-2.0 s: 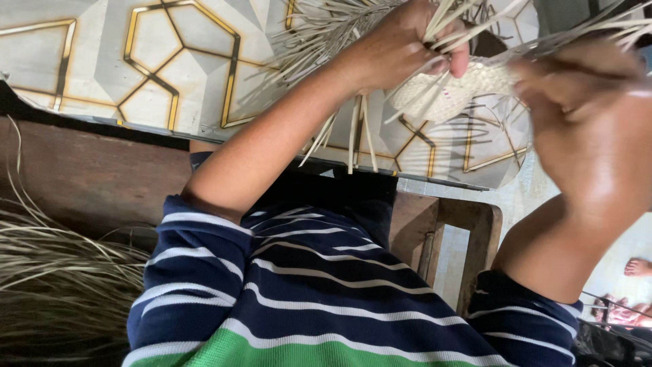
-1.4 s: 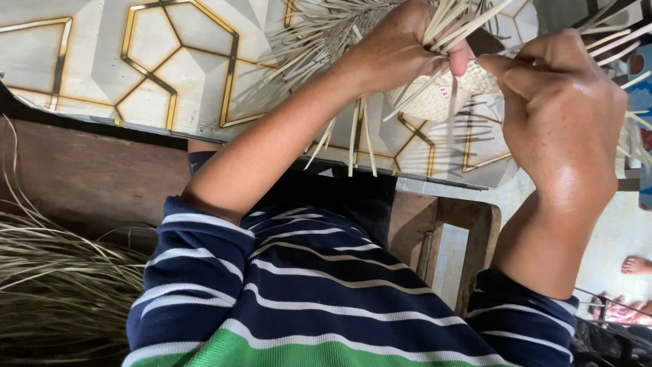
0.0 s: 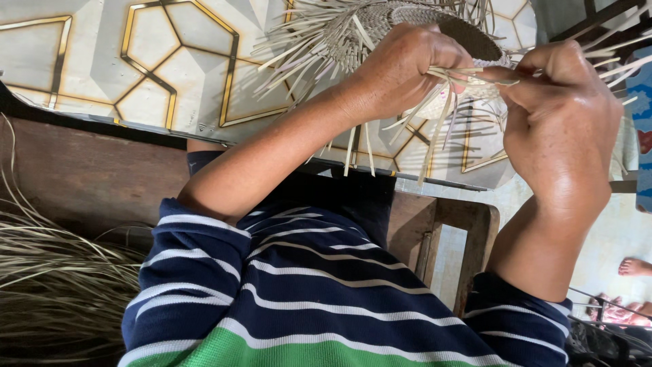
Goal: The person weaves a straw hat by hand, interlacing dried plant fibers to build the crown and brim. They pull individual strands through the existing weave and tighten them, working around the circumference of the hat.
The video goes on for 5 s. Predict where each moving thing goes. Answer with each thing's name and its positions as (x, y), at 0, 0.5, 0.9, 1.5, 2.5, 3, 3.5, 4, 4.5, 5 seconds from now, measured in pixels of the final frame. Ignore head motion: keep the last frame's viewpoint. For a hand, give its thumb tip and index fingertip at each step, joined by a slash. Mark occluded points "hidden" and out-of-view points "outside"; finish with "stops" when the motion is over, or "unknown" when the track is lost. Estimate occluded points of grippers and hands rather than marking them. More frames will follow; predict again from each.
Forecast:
partly woven straw hat: (443, 61) (446, 64) (449, 62) (452, 56) (455, 64) (451, 66) (449, 64) (440, 60) (440, 61) (444, 48)
small purple-handled weaving tool: hidden hidden hidden hidden hidden hidden (602, 59) (591, 38) hidden hidden
left hand: (473, 87)/(463, 89) (472, 89)/(464, 92) (453, 89)/(452, 88) (466, 75)/(465, 76) (462, 76)/(447, 85) (463, 56)/(444, 58) (461, 55)/(455, 51) (427, 60)/(437, 47) (437, 59)/(442, 56) unknown
right hand: (520, 84)/(488, 76) (513, 84)/(526, 82) (491, 70)/(477, 74) (485, 74)/(481, 70) (494, 84)/(469, 84) (489, 71)/(471, 72) (491, 50)/(466, 58) (500, 48)/(461, 49) (474, 72)/(457, 72) (473, 54)/(479, 38)

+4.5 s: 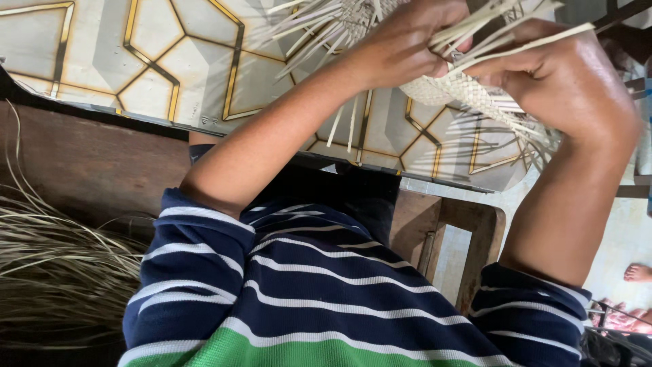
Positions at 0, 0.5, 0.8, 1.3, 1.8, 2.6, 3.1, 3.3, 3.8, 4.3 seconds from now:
partly woven straw hat: (453, 59) (459, 45) (459, 31) (453, 37) (449, 37) (441, 37) (432, 33) (428, 38) (430, 43) (433, 42)
small purple-handled weaving tool: hidden hidden hidden hidden hidden hidden (462, 51) (459, 65) hidden hidden
right hand: (489, 72)/(472, 71) (489, 52)/(496, 36) (467, 46)/(474, 27) (463, 44)/(467, 32) (465, 50)/(475, 37) (458, 46)/(458, 50) (461, 51)/(457, 37) (461, 63)/(456, 53) (463, 78)/(450, 69) (459, 79)/(455, 63)

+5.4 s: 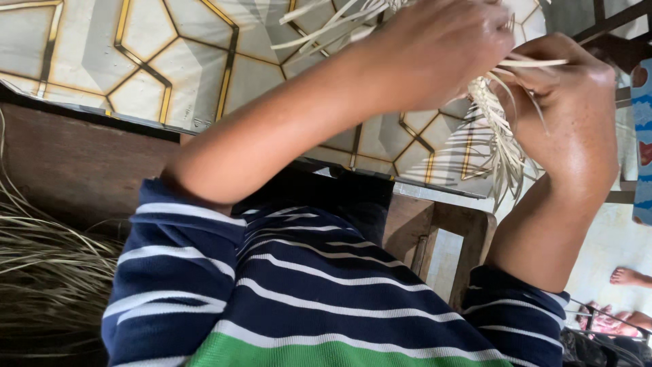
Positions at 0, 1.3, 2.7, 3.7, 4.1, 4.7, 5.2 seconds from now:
left hand: (469, 73)/(486, 52) (460, 76)/(466, 78) (500, 87)/(477, 90) (440, 72)/(441, 86) (453, 74)/(465, 87) (463, 75)/(468, 87) (477, 83)/(460, 85)
right hand: (496, 76)/(490, 71) (505, 89)/(491, 71) (502, 86)/(494, 81) (482, 86)/(490, 81) (492, 83)/(488, 71) (511, 80)/(492, 73) (511, 82)/(493, 77)

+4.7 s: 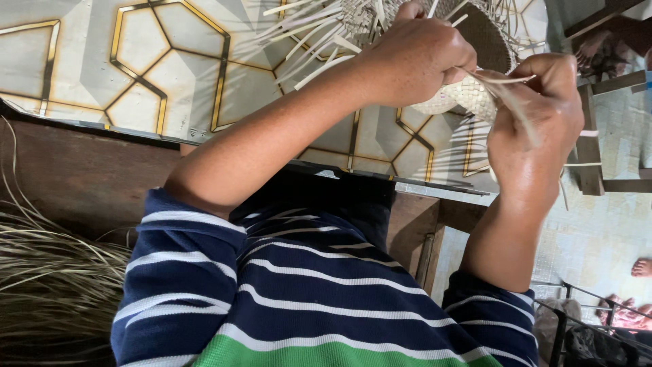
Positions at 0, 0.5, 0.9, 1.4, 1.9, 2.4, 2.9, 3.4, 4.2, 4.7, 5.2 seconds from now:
partly woven straw hat: (458, 66) (458, 67) (463, 68) (467, 67) (469, 71) (469, 70) (467, 70) (470, 70) (468, 74) stops
small purple-handled weaving tool: (588, 134) (584, 138) (592, 134) (550, 137) (506, 133) hidden hidden hidden hidden (626, 157) hidden
left hand: (454, 69)/(460, 81) (469, 77)/(451, 80) (448, 78)/(435, 89) (484, 74)/(450, 86) (467, 79)/(464, 94) (468, 91)/(461, 94) (443, 88)/(452, 93) (452, 90)/(449, 94) (475, 80)/(451, 76) (479, 65)/(451, 73) (483, 63)/(446, 55)
right hand: (503, 72)/(481, 67) (502, 75)/(483, 71) (505, 85)/(493, 88) (505, 95)/(484, 88) (488, 106)/(481, 88) (493, 98)/(486, 84) (464, 96)/(466, 86) (511, 96)/(502, 81) (586, 54)/(584, 43) (595, 111)/(596, 105) (514, 87)/(513, 94)

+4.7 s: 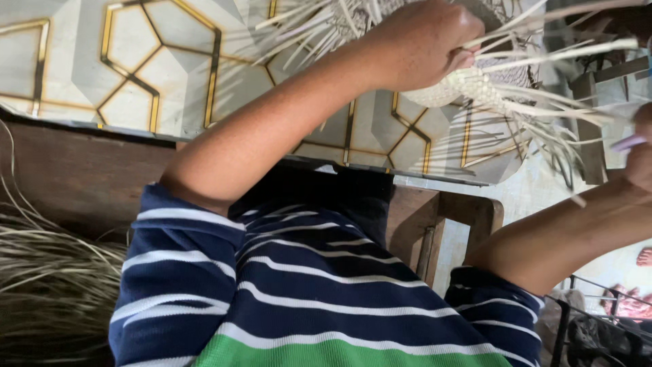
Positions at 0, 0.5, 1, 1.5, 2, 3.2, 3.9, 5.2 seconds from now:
partly woven straw hat: (464, 66) (460, 64) (456, 60) (456, 56) (453, 51) (452, 41) stops
small purple-handled weaving tool: (628, 144) hidden hidden hidden hidden hidden hidden (470, 66)
left hand: (475, 54)/(447, 63) (479, 52)/(441, 45) (474, 44)/(449, 48) (461, 33)/(438, 31) (452, 42)/(442, 30) (449, 47)/(458, 44) (439, 39)/(443, 30) (456, 24)/(435, 26)
right hand: (594, 98)/(596, 91) (510, 75)/(509, 83) (504, 67)/(493, 63) (493, 99)/(504, 103) (463, 70)/(471, 63) (462, 63)/(475, 57) (491, 64)/(493, 59) (469, 74)/(479, 64)

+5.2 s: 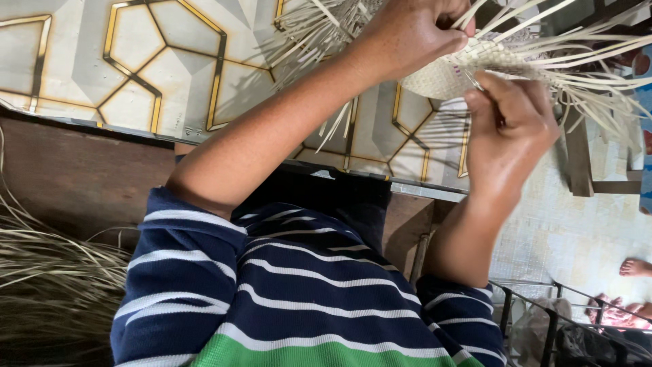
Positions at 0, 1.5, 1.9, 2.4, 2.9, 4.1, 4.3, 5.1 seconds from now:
small purple-handled weaving tool: (472, 80) hidden hidden hidden (441, 136) (430, 128) (433, 126) hidden
left hand: (460, 38)/(440, 40) (450, 49)/(454, 50) (449, 51)/(453, 53) (447, 60)/(449, 57) (463, 56)/(449, 65) (462, 63)/(450, 77) (455, 74)/(452, 90) (460, 74)/(455, 72)
right hand: (470, 87)/(481, 78) (453, 68)/(460, 72) (459, 72)/(457, 80) (460, 80)/(465, 80) (462, 74)/(462, 77) (463, 87)/(459, 98) (459, 86)/(459, 95) (454, 90)/(453, 98)

